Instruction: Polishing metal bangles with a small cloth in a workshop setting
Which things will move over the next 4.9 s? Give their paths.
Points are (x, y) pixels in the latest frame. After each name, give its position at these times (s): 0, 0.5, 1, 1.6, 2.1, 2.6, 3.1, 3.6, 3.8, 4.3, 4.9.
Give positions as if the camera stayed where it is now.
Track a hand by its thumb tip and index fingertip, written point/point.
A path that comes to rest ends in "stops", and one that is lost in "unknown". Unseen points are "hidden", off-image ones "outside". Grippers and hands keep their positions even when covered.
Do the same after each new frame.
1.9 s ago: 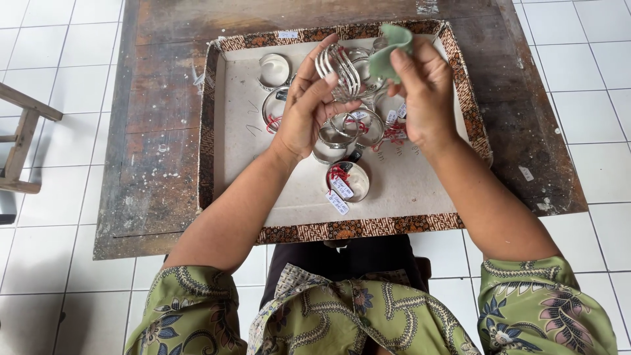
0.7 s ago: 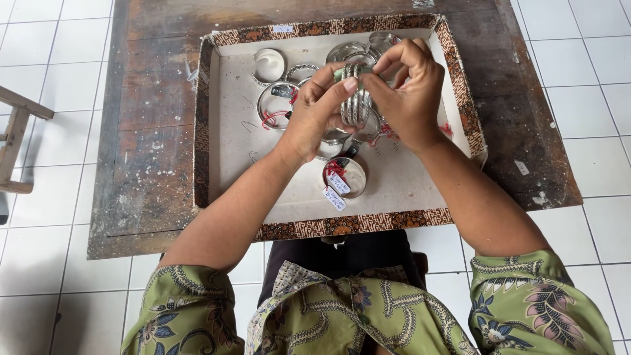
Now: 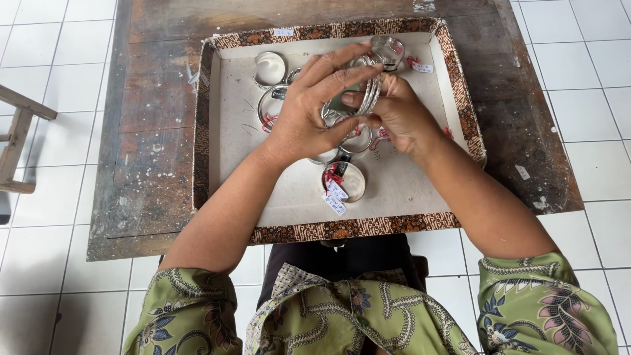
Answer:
bunch of thin silver bangles: (359, 89) (329, 63) (320, 72) (303, 65) (311, 76) (320, 91) (333, 83) (359, 80) (356, 85) (356, 83) (351, 79)
small green polishing cloth: (344, 101) (376, 58) (355, 82) (344, 127) (398, 43) (336, 122) (363, 82) (398, 40) (407, 37) (360, 66) (357, 59)
left hand: (353, 112)/(379, 69) (314, 58)/(324, 22) (294, 52)/(331, 31) (273, 49)/(325, 30) (285, 50)/(337, 47) (305, 50)/(347, 73) (347, 78)/(334, 95) (349, 87)/(347, 97) (350, 88)/(349, 100) (346, 91)/(356, 115) (354, 101)/(355, 116)
right hand: (343, 97)/(348, 80) (386, 57)/(397, 49) (362, 85)/(370, 73) (351, 120)/(350, 112) (410, 39)/(418, 30) (342, 118)/(332, 98) (366, 78)/(359, 82) (401, 43)/(401, 27) (405, 43)/(413, 39) (371, 65)/(367, 56) (367, 65)/(356, 46)

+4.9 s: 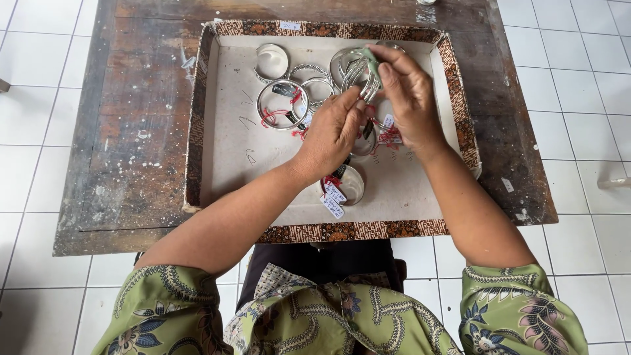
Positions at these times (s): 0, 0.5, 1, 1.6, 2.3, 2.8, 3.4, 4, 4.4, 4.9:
bunch of thin silver bangles: (361, 81) (362, 87) (360, 86) (361, 95) (371, 94) (374, 92) (359, 98) (372, 96) stops
small green polishing cloth: (369, 61) (365, 76) (359, 81) (366, 81) (369, 72) (375, 67) (351, 87) (373, 67) stops
left hand: (362, 103)/(361, 118) (362, 102)/(360, 119) (358, 102)/(362, 114) (359, 104)/(361, 123) (367, 111)/(364, 127) (369, 114)/(365, 128) (359, 109)/(357, 125) (368, 114)/(360, 130) (365, 113)/(361, 131) (363, 112)/(363, 128)
right hand: (380, 68)/(369, 48) (367, 92)/(351, 56) (362, 89)/(343, 66) (363, 92)/(351, 55) (380, 73)/(357, 55) (388, 65)/(364, 47) (365, 86)/(344, 63) (385, 62)/(356, 52) stops

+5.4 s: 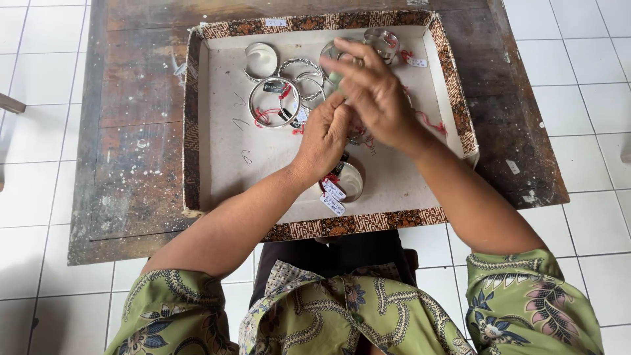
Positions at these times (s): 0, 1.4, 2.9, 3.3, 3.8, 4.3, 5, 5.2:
bunch of thin silver bangles: (348, 91) (347, 74) (358, 86) (351, 90) (353, 90) (356, 90) (348, 93) (357, 87)
small green polishing cloth: (337, 75) (333, 77) (360, 60) (341, 75) (344, 75) (349, 76) (342, 78) (352, 63)
left hand: (346, 103)/(363, 105) (350, 98)/(358, 102) (357, 105)/(354, 120) (353, 105)/(346, 121) (355, 105)/(346, 119) (356, 106)/(351, 116) (352, 100)/(357, 106) (355, 103)/(354, 118)
right hand: (343, 80)/(324, 60) (343, 80)/(322, 60) (369, 49)/(343, 48) (353, 70)/(330, 53) (356, 69)/(334, 54) (360, 67)/(337, 52) (350, 74)/(332, 49) (367, 57)/(338, 47)

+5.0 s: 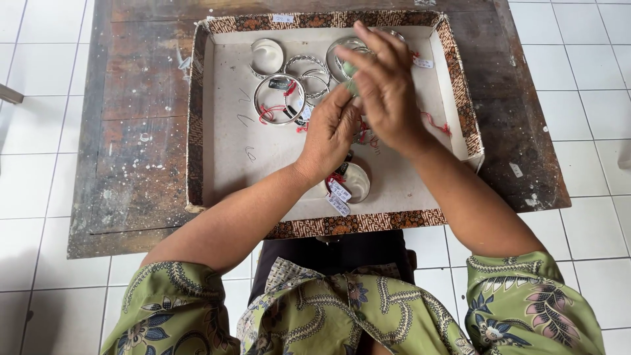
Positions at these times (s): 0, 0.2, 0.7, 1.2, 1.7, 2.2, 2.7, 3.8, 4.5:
bunch of thin silver bangles: (356, 91) (365, 86) (368, 82) (366, 83) (375, 78) (361, 84) (375, 82) hidden (372, 79)
small green polishing cloth: (351, 76) (362, 61) (372, 52) (369, 58) (381, 51) (367, 58) (383, 50) (355, 77) (380, 60)
left hand: (360, 99)/(364, 104) (363, 102)/(361, 117) (363, 101)/(363, 116) (359, 99)/(360, 113) (366, 102)/(358, 119) (358, 96)/(370, 96) (364, 103)/(371, 108) (346, 100)/(358, 100) (364, 99)/(364, 113)
right hand: (359, 72)/(341, 46) (377, 55)/(347, 44) (391, 44)/(353, 43) (381, 54)/(353, 38) (395, 40)/(357, 40) (369, 65)/(356, 35) (388, 48)/(360, 42) (352, 82)/(334, 54) (389, 48)/(359, 35)

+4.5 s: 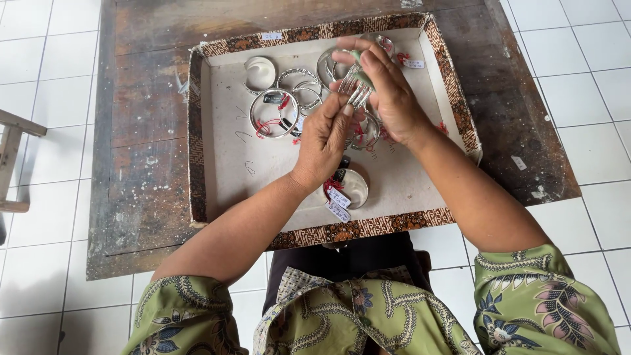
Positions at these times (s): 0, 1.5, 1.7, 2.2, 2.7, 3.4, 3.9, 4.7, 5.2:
bunch of thin silver bangles: (356, 87) (359, 81) (354, 83) (341, 88) (357, 91) (341, 75) (341, 94) (351, 85) (337, 92)
small green polishing cloth: (361, 69) (391, 51) (346, 90) (355, 77) (370, 54) (369, 66) (348, 87) (358, 90) (348, 92)
left hand: (349, 107)/(352, 120) (350, 105)/(355, 113) (345, 108)/(355, 102) (345, 108)/(356, 98) (356, 108)/(353, 128) (341, 97)/(346, 91) (346, 103)/(352, 106) (358, 111)/(354, 127) (343, 107)/(349, 122)
right hand: (366, 57)/(339, 47) (400, 36)/(363, 33) (340, 85)/(328, 45) (339, 86)/(339, 47) (363, 54)/(339, 61) (374, 55)/(380, 33) (351, 79)/(330, 57) (364, 58)/(346, 59) (333, 101)/(325, 76)

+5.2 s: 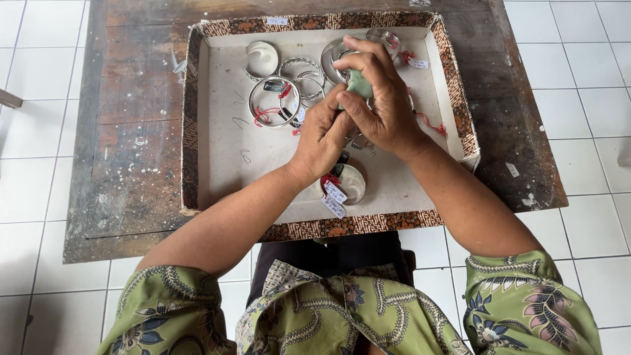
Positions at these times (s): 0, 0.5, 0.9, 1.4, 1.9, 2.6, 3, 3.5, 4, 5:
bunch of thin silver bangles: (347, 85) (356, 87) (354, 68) (351, 66) (353, 70) (350, 78) (358, 77) (358, 66) (354, 66) (354, 77)
small green polishing cloth: (359, 85) (355, 77) (338, 91) (336, 86) (340, 75) (344, 76) (369, 49) (343, 84) (338, 83) (361, 52)
left hand: (352, 100)/(355, 117) (353, 102)/(356, 112) (342, 98)/(347, 106) (340, 95)/(350, 77) (348, 95)/(351, 101) (348, 95)/(343, 112) (357, 100)/(347, 114) (348, 95)/(356, 98) (349, 99)/(356, 95) (351, 99)/(354, 106)
right hand: (344, 92)/(336, 66) (366, 58)/(339, 55) (346, 89)/(328, 58) (344, 94)/(326, 64) (348, 79)/(333, 48) (355, 77)/(341, 44) (382, 47)/(360, 38) (352, 80)/(334, 52) (347, 84)/(330, 55) (374, 52)/(351, 33)

